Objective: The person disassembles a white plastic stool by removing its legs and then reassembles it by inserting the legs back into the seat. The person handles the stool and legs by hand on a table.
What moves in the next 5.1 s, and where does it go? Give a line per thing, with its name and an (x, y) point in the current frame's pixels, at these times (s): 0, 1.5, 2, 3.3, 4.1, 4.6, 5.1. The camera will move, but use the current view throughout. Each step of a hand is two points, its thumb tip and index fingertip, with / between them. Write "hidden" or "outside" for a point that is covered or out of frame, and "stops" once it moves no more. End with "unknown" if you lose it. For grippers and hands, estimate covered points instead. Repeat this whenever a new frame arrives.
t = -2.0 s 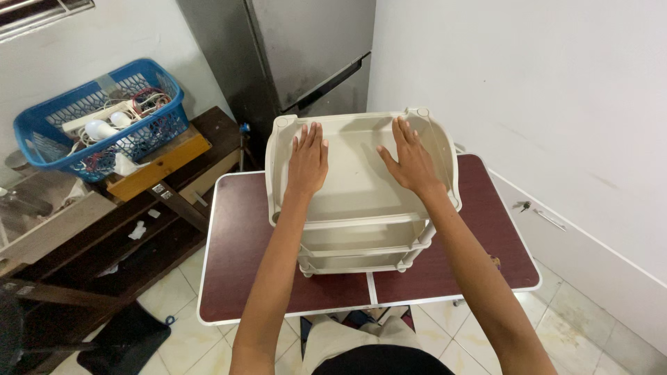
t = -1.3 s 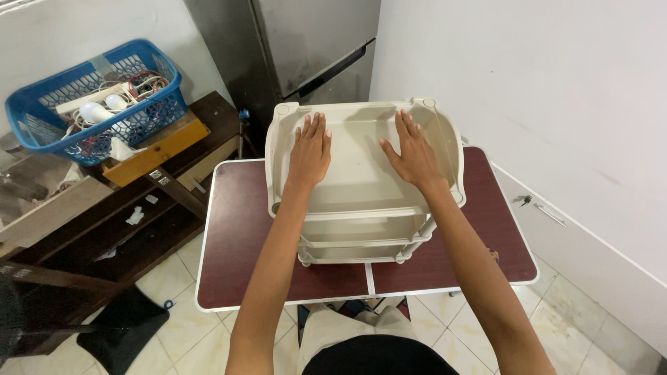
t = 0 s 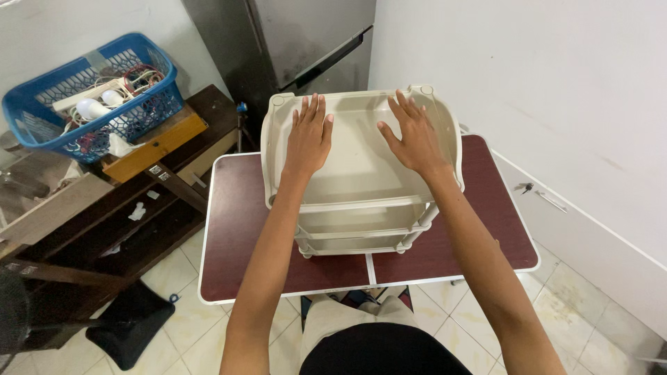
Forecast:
cream plastic tiered tray rack: (360, 165) (348, 161) (346, 164) (350, 161) (349, 164) (349, 164) (364, 163)
left hand: (330, 116)/(321, 97) (472, 191)/(476, 164) (448, 205)/(448, 194) (451, 205)/(454, 191) (453, 211)/(452, 200) (453, 212)/(452, 198) (479, 205)/(491, 166)
right hand: (380, 125)/(392, 98) (426, 213)/(426, 195) (419, 209)/(427, 186) (417, 203)/(424, 192) (418, 210)/(427, 198) (418, 210)/(424, 197) (462, 211)/(463, 173)

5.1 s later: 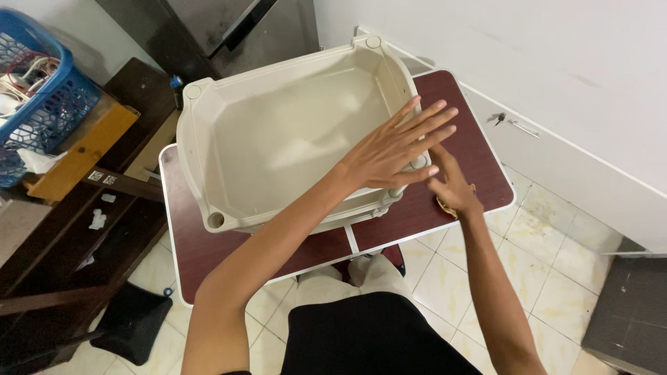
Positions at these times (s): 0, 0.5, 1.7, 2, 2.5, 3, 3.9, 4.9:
cream plastic tiered tray rack: (301, 140) (301, 140) (301, 161) (306, 162) (308, 159) (305, 160) (306, 157) (322, 140)
left hand: (439, 174)/(451, 127) (345, 122)/(334, 75) (192, 232)/(208, 207) (220, 241)/(208, 211) (229, 230)/(213, 209) (221, 233)/(228, 214) (228, 228)/(226, 213) (237, 128)/(220, 89)
right hand: (424, 180)/(424, 134) (424, 109)/(454, 51) (209, 251)/(185, 227) (210, 260)/(202, 223) (211, 249)/(202, 225) (210, 247)/(194, 227) (189, 256)/(188, 227) (366, 56)/(374, 27)

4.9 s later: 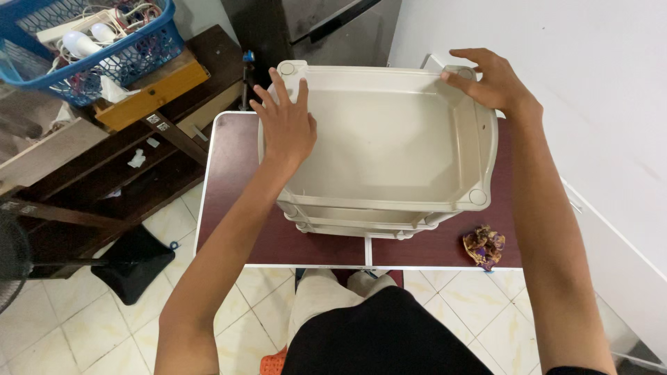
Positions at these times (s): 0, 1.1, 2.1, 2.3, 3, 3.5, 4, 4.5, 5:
cream plastic tiered tray rack: (379, 148) (373, 153) (383, 145) (385, 145) (390, 142) (381, 149) (373, 140) (361, 139) (366, 134)
left hand: (304, 119)/(300, 81) (316, 77)/(345, 59) (323, 158)/(286, 130) (326, 156)/(292, 123) (323, 171)/(302, 166) (340, 200)/(331, 207) (327, 186)/(315, 186) (306, 167)/(307, 173) (294, 96)/(264, 77)
right hand: (443, 81)/(455, 56) (474, 131)/(476, 118) (434, 121)/(457, 117) (434, 120)/(456, 118) (468, 100)/(468, 114) (469, 111)/(456, 120) (453, 165)/(452, 169) (415, 210)/(411, 212) (445, 92)/(463, 75)

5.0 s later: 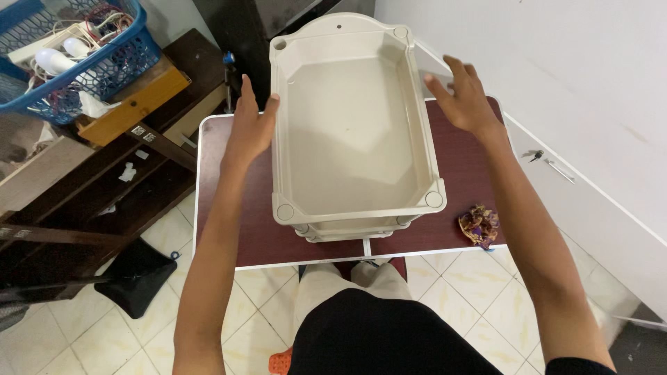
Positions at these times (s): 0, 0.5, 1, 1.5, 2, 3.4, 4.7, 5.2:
cream plastic tiered tray rack: (354, 129) (350, 128) (350, 130) (359, 130) (351, 128) (328, 148) (353, 142) (362, 138)
left hand: (276, 97)/(244, 78) (292, 141)/(261, 100) (286, 137)/(272, 90) (293, 121)/(292, 71) (287, 100)/(299, 57) (241, 127)/(256, 96) (281, 86)/(288, 66) (262, 115)/(258, 72)
right hand: (431, 80)/(449, 60) (380, 65)/(389, 8) (409, 59)/(400, 31) (432, 67)/(431, 39) (447, 78)/(446, 63) (429, 100)/(439, 97) (448, 131)/(488, 109) (444, 86)/(441, 49)

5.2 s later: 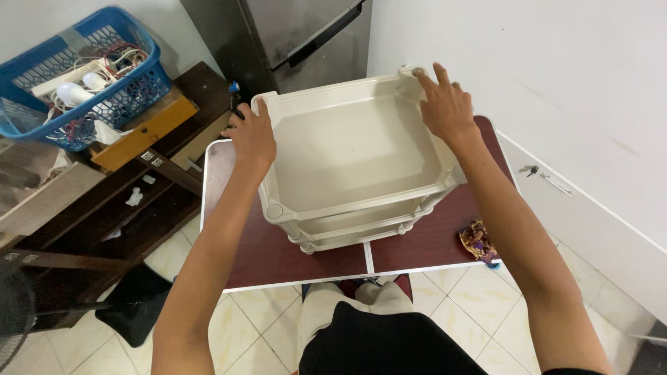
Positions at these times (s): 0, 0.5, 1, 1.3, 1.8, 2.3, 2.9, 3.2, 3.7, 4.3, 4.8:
cream plastic tiered tray rack: (354, 156) (353, 158) (350, 156) (353, 158) (356, 159) (351, 159) (344, 161) (336, 161) (336, 160) (340, 160) (346, 167)
left hand: (259, 139)/(255, 100) (259, 132)/(255, 93) (257, 135)/(254, 93) (258, 133)/(255, 93) (267, 124)/(254, 91) (432, 168)/(450, 141) (446, 201)/(463, 177) (444, 202)/(456, 187) (435, 190)/(448, 189) (447, 190)/(460, 183) (364, 167)/(367, 138)
right hand: (428, 106)/(422, 73) (416, 94)/(414, 83) (398, 103)/(397, 100) (419, 67)/(421, 76) (475, 90)/(497, 63) (488, 160)/(499, 128) (431, 200)/(436, 182) (426, 197)/(428, 180) (420, 195)/(430, 174) (428, 194)/(430, 182) (475, 185)/(485, 129)

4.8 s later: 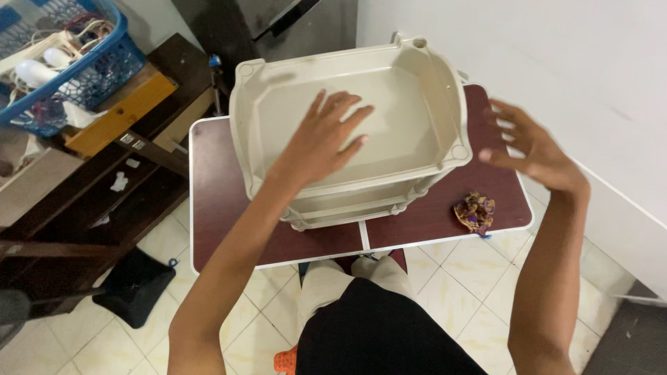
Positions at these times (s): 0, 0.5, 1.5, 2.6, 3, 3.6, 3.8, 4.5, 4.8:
cream plastic tiered tray rack: (348, 131) (348, 131) (348, 131) (350, 148) (346, 144) (346, 144) (346, 144) (352, 134) (354, 135)
left hand: (367, 138)/(371, 107) (255, 137)/(245, 106) (218, 198)/(238, 179) (248, 211)/(237, 187) (218, 192)/(205, 160) (256, 116)/(231, 74) (260, 116)/(238, 74) (250, 111)/(238, 77) (247, 110)/(247, 85)
right hand: (480, 157)/(493, 99) (329, 120)/(329, 92) (237, 231)/(215, 173) (255, 220)/(227, 197) (252, 222)/(219, 147) (382, 99)/(400, 41) (411, 82)/(433, 36) (434, 90)/(447, 57) (439, 90)/(447, 60)

